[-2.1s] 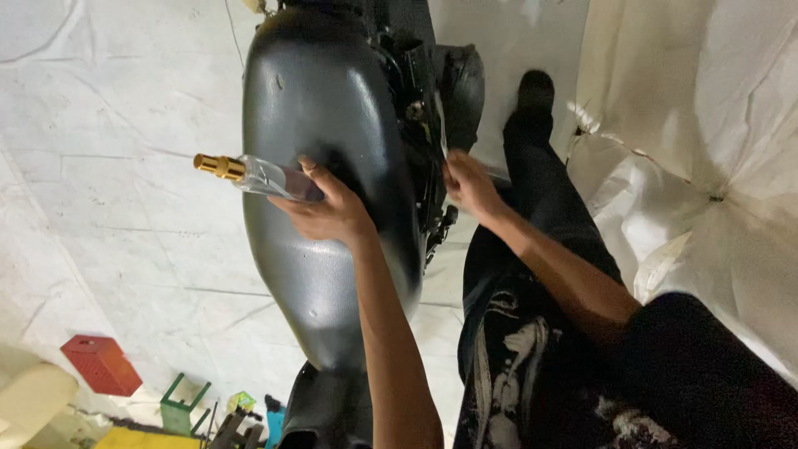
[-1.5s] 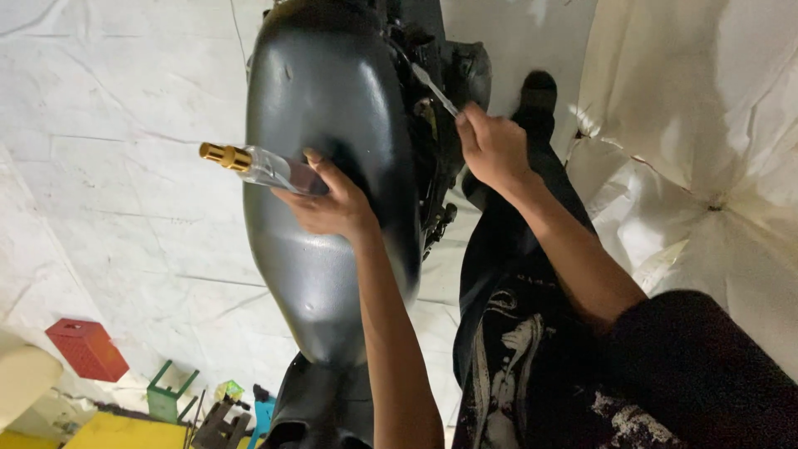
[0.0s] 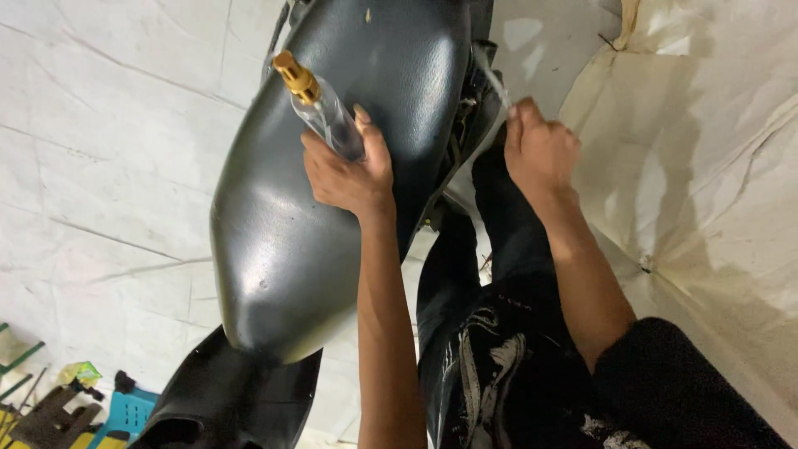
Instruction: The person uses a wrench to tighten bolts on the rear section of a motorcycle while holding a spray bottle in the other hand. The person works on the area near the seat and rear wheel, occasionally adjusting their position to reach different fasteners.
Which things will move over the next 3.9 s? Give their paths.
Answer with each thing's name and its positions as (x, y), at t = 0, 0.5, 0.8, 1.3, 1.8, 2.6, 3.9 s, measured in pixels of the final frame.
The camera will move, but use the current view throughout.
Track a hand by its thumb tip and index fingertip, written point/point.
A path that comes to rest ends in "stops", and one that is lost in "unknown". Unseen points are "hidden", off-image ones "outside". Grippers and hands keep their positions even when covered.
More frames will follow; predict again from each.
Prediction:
clear spray bottle with gold nozzle: (319, 107) (319, 109) (317, 112) (307, 121) (299, 141) (292, 138) (308, 146)
slim translucent gray brush tool: (497, 85) (494, 114) (497, 118) (509, 89) (490, 117) (486, 113) (501, 108)
left hand: (361, 111)/(333, 134) (359, 112)/(335, 138) (358, 113)/(329, 133) (355, 114)/(322, 129) (345, 123)/(330, 150) (339, 126)/(331, 154) (346, 132)/(309, 149)
right hand: (513, 109)/(522, 119) (511, 137)/(518, 143) (513, 141)/(517, 150) (528, 112)/(529, 120) (511, 129)/(512, 143) (511, 123)/(509, 130) (526, 120)/(518, 138)

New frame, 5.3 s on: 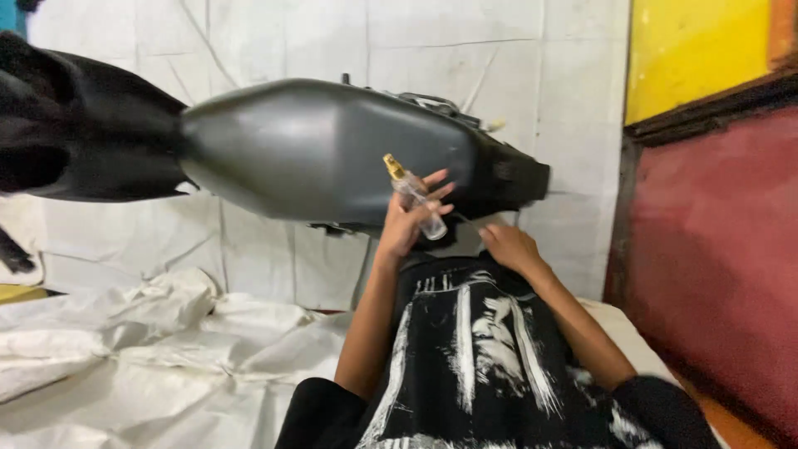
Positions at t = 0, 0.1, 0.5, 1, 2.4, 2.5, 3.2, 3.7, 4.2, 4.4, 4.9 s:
clear spray bottle with gold nozzle: (413, 195) (423, 212) (481, 235) (491, 209) (432, 218) (432, 209) (429, 205) (429, 205) (432, 205) (435, 203) (443, 205)
slim translucent gray brush tool: (471, 223) (483, 225) (552, 235) (578, 232) (507, 197) (503, 196) (498, 193) (502, 188) (508, 173) (516, 183) (519, 178)
left hand: (435, 207)/(422, 189) (442, 200)/(433, 200) (499, 233)/(473, 216) (495, 216)/(490, 176) (446, 203)/(432, 197) (451, 197)/(437, 188) (447, 199)/(438, 192) (446, 197)/(437, 190) (448, 195)/(438, 195) (451, 193)/(441, 191) (455, 193)/(441, 192)
right hand: (481, 232)/(488, 240) (497, 231)/(500, 238) (565, 239)/(563, 248) (596, 243)/(589, 256) (522, 211)/(512, 199) (516, 210)/(507, 199) (506, 209)/(498, 194) (513, 202)/(503, 190) (528, 184)/(515, 175) (537, 190)/(520, 185) (541, 183)/(520, 180)

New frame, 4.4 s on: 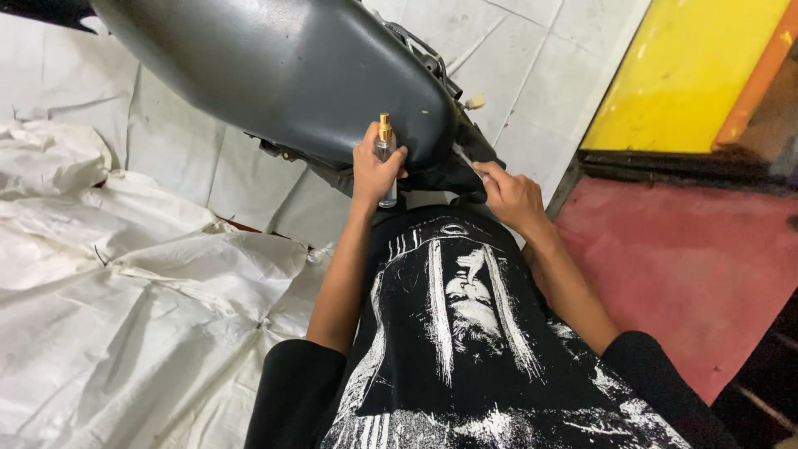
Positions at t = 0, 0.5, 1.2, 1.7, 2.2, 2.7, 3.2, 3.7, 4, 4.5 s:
slim translucent gray brush tool: (473, 166) (477, 162) (472, 172) (475, 169) (483, 150) (483, 152) (477, 166) (478, 166) (481, 164) (484, 158)
right hand: (489, 181)/(476, 170) (495, 175)/(478, 164) (493, 178)/(480, 171) (494, 174)/(481, 168) (501, 159)/(488, 148) (500, 163)/(483, 151) (497, 176)/(481, 165) (498, 176)/(482, 164) (501, 180)/(485, 168) (506, 173)/(490, 161)

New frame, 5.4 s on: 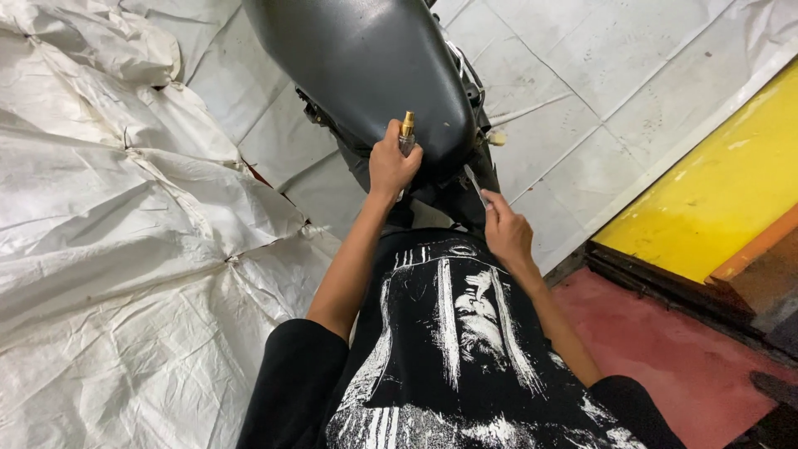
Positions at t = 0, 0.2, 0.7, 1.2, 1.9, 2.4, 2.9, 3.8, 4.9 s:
right hand: (495, 206)/(486, 190) (493, 207)/(482, 191) (497, 207)/(488, 192) (498, 203)/(489, 187) (483, 216)/(472, 201) (492, 215)/(481, 200) (499, 216)/(488, 201) (503, 212)/(489, 197) (485, 200)/(478, 184)

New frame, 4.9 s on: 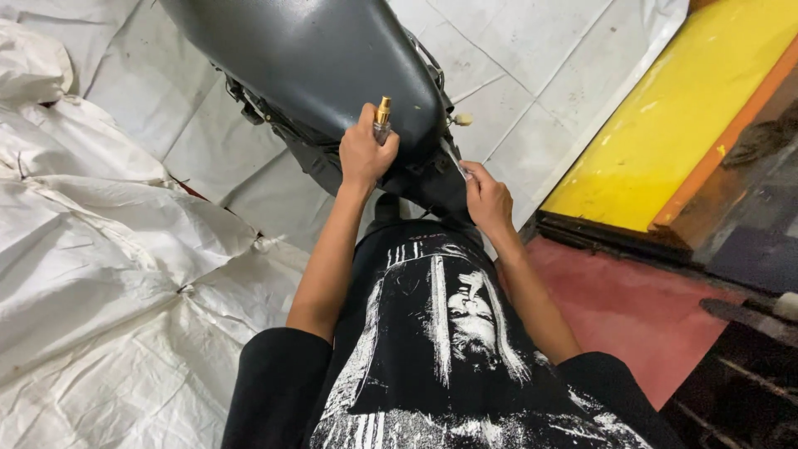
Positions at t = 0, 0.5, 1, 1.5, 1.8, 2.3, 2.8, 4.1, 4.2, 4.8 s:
slim translucent gray brush tool: (458, 163) (449, 174) (453, 173) (467, 159) (464, 160) (460, 166) (444, 179) (467, 156) (454, 172) (447, 175)
right hand: (470, 179)/(460, 164) (468, 187)/(453, 174) (469, 188)/(457, 173) (482, 178)/(469, 162) (476, 178)/(465, 162) (475, 180)/(464, 167) (465, 193)/(450, 181) (481, 173)/(475, 174) (467, 184)/(465, 184) (462, 185)/(460, 186)

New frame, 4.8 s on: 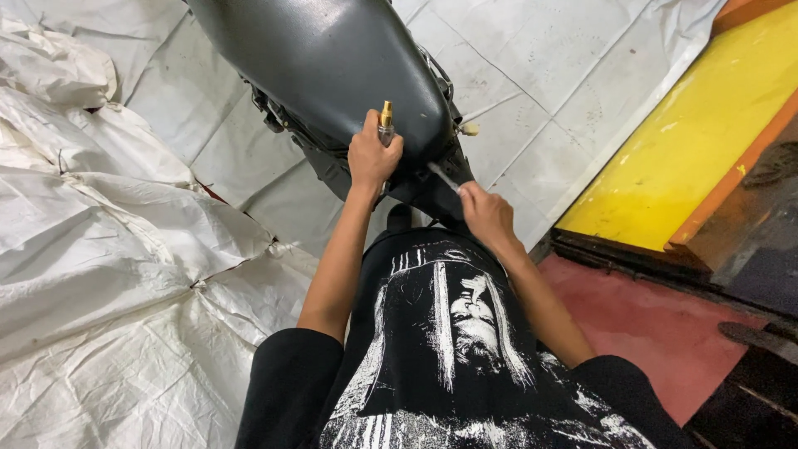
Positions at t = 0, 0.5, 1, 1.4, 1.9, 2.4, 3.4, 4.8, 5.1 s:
slim translucent gray brush tool: (449, 182) (464, 170) (461, 172) (450, 181) (477, 168) (456, 179) (454, 179) stops
right hand: (463, 192)/(461, 194) (475, 183)/(471, 182) (476, 184)/(472, 185) (464, 191)/(463, 191) (488, 182)/(483, 184) (465, 188)/(466, 189) stops

